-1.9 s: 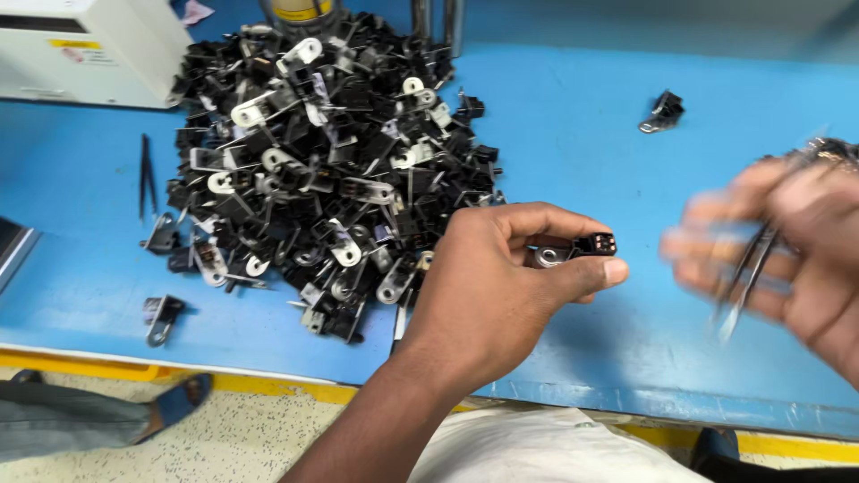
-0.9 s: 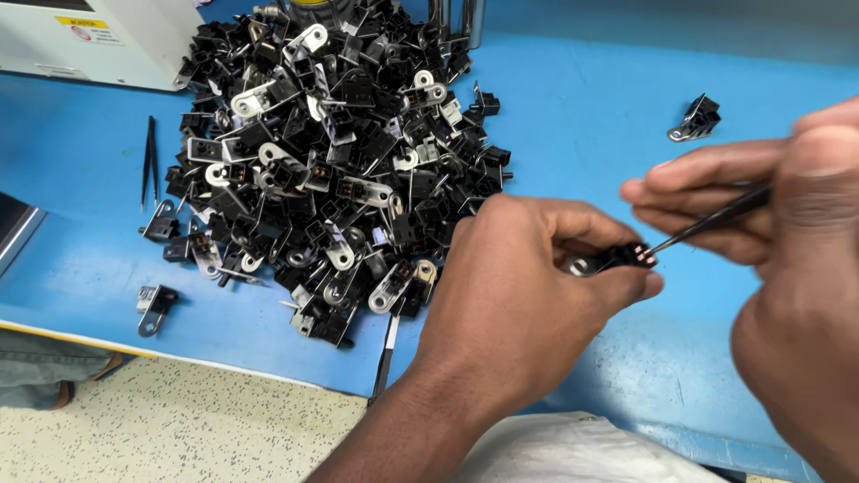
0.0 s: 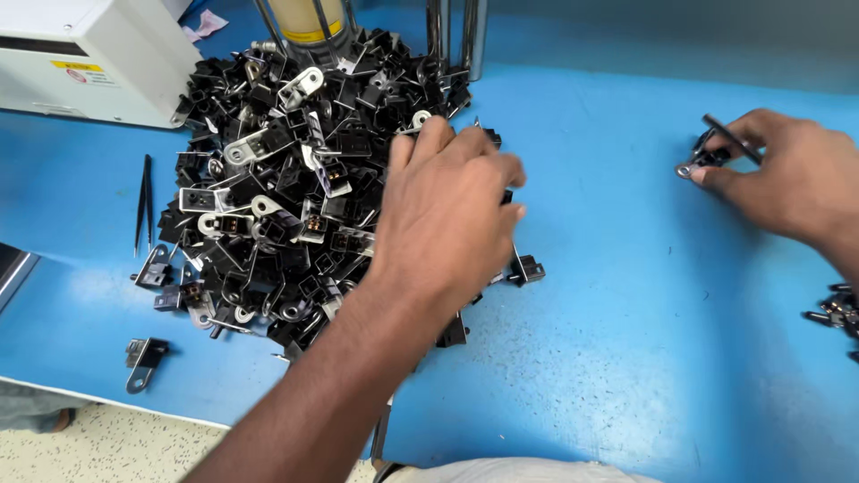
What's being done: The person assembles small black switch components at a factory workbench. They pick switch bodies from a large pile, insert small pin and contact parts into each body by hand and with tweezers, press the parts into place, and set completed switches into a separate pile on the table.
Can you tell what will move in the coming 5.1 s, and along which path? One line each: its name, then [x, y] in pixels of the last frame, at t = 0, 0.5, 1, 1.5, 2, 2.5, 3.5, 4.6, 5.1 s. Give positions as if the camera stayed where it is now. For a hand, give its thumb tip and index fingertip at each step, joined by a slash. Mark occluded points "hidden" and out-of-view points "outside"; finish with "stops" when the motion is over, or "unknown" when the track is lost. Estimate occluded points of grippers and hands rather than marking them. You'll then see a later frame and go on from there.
black tweezers with steel tips: [742, 148] [800, 303] [851, 211] [835, 320] [845, 282] [804, 283] [794, 235] [713, 215] [848, 299]
black switch body with metal tab: [703, 161] [630, 351] [624, 308] [649, 334] [638, 319] [647, 317] [645, 295] hidden hidden
black switch body with metal tab: [709, 141] [709, 141] [709, 141] [709, 141] [709, 141] [709, 141] [709, 141] [663, 226] [618, 338]
small black contact insert: hidden hidden hidden [710, 307] [707, 273] [694, 281] [682, 293] hidden hidden
left hand: [519, 210]/[515, 175] [687, 376]/[654, 328] [677, 348]/[647, 311] [696, 374]/[665, 343] [690, 361]/[656, 320] [699, 358]/[686, 311] [689, 329]/[671, 291] [638, 277]/[621, 199] [637, 371]/[621, 343]
right hand: [705, 178]/[732, 159] [727, 337]/[733, 350] [792, 232]/[808, 237] [747, 308]/[736, 319] [708, 286]/[708, 275] [720, 303]/[695, 282] outside/[819, 122] [677, 240]/[676, 218] [773, 322]/[790, 309]

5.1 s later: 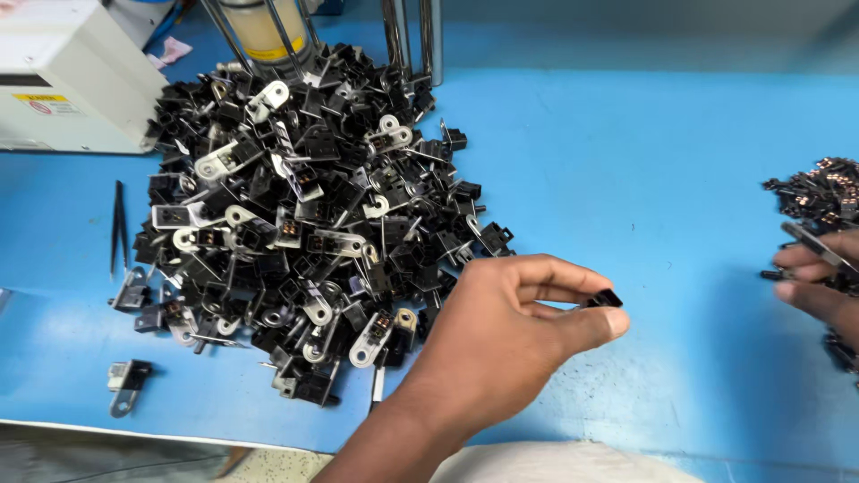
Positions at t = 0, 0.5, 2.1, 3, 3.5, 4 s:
black tweezers with steel tips: [821, 251] hidden [722, 197] [707, 260] [701, 284] [696, 285]
black switch body with metal tab: [600, 301] [576, 297] [602, 265] hidden hidden hidden
small black contact insert: [774, 275] hidden [642, 250] hidden hidden hidden
left hand: [619, 327]/[605, 307] [609, 321]/[598, 291] [640, 296]/[626, 260] [459, 159]/[456, 127] [586, 281]/[585, 262] [568, 404]/[560, 393]
right hand: [755, 281]/[770, 267] [641, 255]/[650, 245] [776, 132]/[729, 129] [771, 247]/[781, 238] [682, 281]/[678, 259] [680, 292]/[681, 270]

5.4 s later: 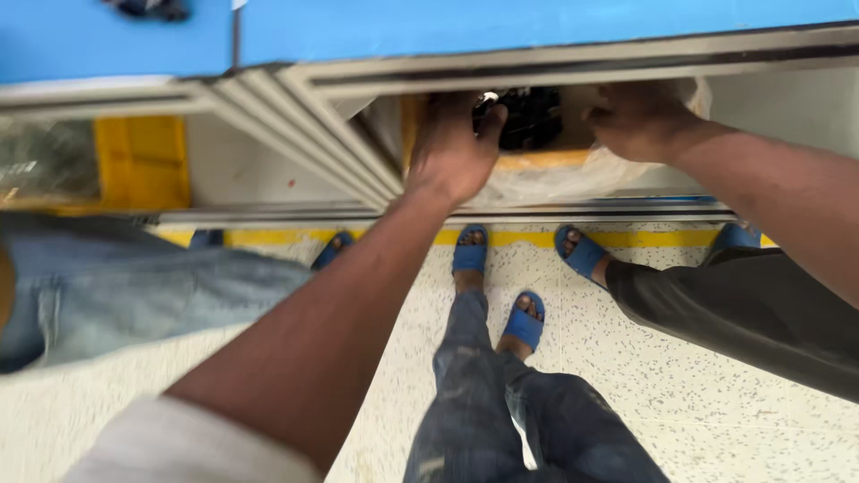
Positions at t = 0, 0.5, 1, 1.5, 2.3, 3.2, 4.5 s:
right hand: [565, 111]/[577, 96] [547, 90]/[554, 90] [527, 82]/[532, 82] [510, 66]/[510, 72] [501, 49]/[496, 59] [478, 23]/[469, 37] unknown

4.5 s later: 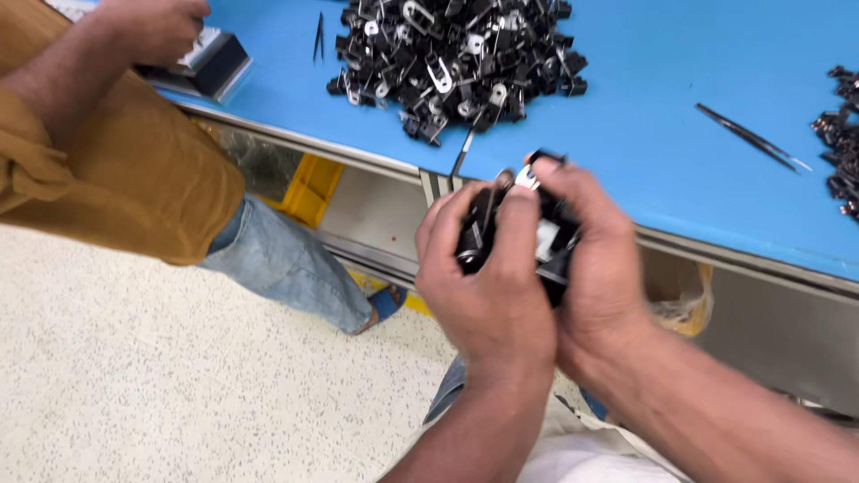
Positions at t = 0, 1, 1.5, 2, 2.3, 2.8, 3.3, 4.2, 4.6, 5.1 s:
handful of black switch bodies: [523, 231] outside outside [720, 9] [720, 4] outside stops
black switch body with metal tab: hidden hidden hidden hidden hidden [737, 44] [656, 137] [630, 97] [611, 105] [667, 104]
left hand: [522, 196]/[503, 190] outside outside outside outside [743, 45]/[725, 22] [698, 134]/[703, 137] [658, 96]/[659, 108] [633, 111]/[637, 113] [692, 109]/[684, 112]
right hand: [553, 168]/[531, 182] outside outside outside [825, 19]/outside [765, 41]/[766, 52] [823, 162]/[833, 141] outside outside [838, 140]/[842, 130]

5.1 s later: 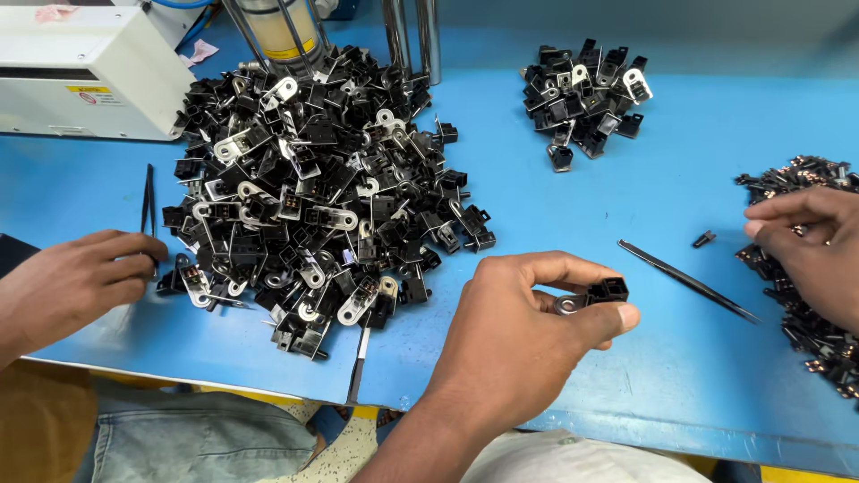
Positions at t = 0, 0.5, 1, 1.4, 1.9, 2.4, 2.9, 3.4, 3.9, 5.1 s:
black tweezers with steel tips: [687, 280] [687, 280] [689, 280] [690, 280] [691, 280] [701, 179] [683, 170] [641, 192] [823, 248] [768, 197]
black switch body with metal tab: [595, 295] [579, 278] [556, 248] [557, 253] [555, 245] [557, 248] [506, 219] hidden hidden hidden
small black contact insert: hidden [724, 217] [627, 239] [605, 244] [579, 237] [585, 241] hidden hidden hidden hidden
black switch body with metal tab: [560, 157] [560, 157] [560, 157] [560, 157] [560, 157] [560, 157] [560, 157] [571, 190] [534, 270] [558, 233]
left hand: [630, 318]/[615, 297] [608, 303]/[602, 281] [588, 271]/[583, 244] [591, 268]/[589, 242] [588, 268]/[576, 241] [596, 269]/[585, 244] [526, 224]/[511, 203] [480, 142]/[476, 98] [595, 294]/[581, 296] [594, 258]/[591, 231]
right hand: [749, 227]/[749, 216] [723, 227]/[722, 209] [649, 249]/[658, 217] [623, 260]/[636, 244] [717, 295]/[723, 282] [700, 173]/[714, 172] [662, 168]/[668, 159] [589, 219]/[603, 213] [779, 281]/[777, 248] [659, 247]/[659, 217]

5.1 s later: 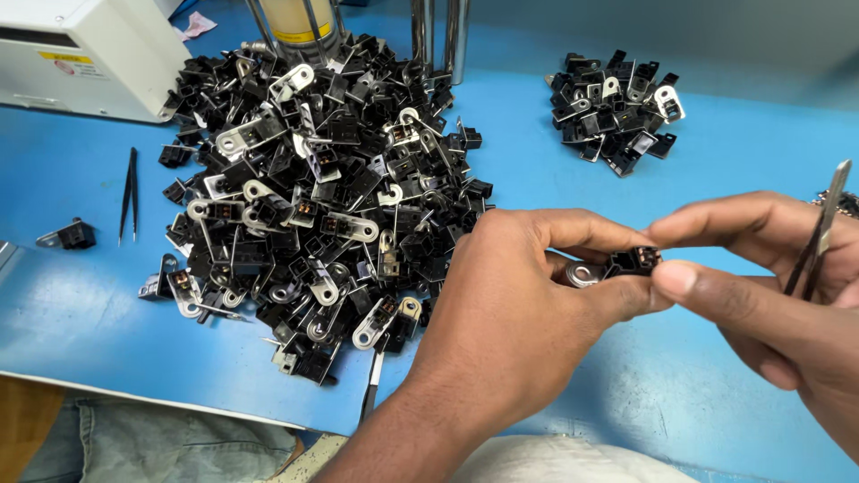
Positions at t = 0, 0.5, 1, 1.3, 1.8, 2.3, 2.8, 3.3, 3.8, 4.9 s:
black tweezers with steel tips: [819, 235] [771, 198] [733, 231] [777, 255] [815, 299] [734, 332] [770, 323] outside [813, 254] [786, 216]
black switch body with metal tab: [615, 266] [612, 266] [624, 266] [628, 285] [568, 219] [521, 166] stops
small black contact insert: [647, 256] [644, 260] [658, 263] [654, 284] hidden hidden hidden hidden hidden hidden
black switch body with metal tab: hidden hidden hidden hidden hidden hidden [644, 202] [651, 276] [640, 270] [651, 264]
small black contact insert: hidden hidden hidden hidden [773, 313] [674, 328] [689, 293] [707, 250] [680, 256] [687, 262]
left hand: [656, 297]/[644, 263] [660, 295]/[643, 264] [673, 297]/[653, 267] [653, 310]/[646, 277] [517, 172]/[513, 131] [617, 196]/[613, 153] [676, 214]/[643, 200] [693, 309]/[672, 281] [681, 297]/[667, 272] [700, 289]/[680, 264]
right hand: [698, 278]/[695, 245] [849, 162]/[766, 181] [783, 149]/[713, 204] [804, 223]/[752, 243] [762, 321]/[774, 316] [665, 340]/[691, 331] [698, 322]/[707, 324] [737, 259]/[727, 263] [707, 275]/[699, 256] outside/[720, 164]

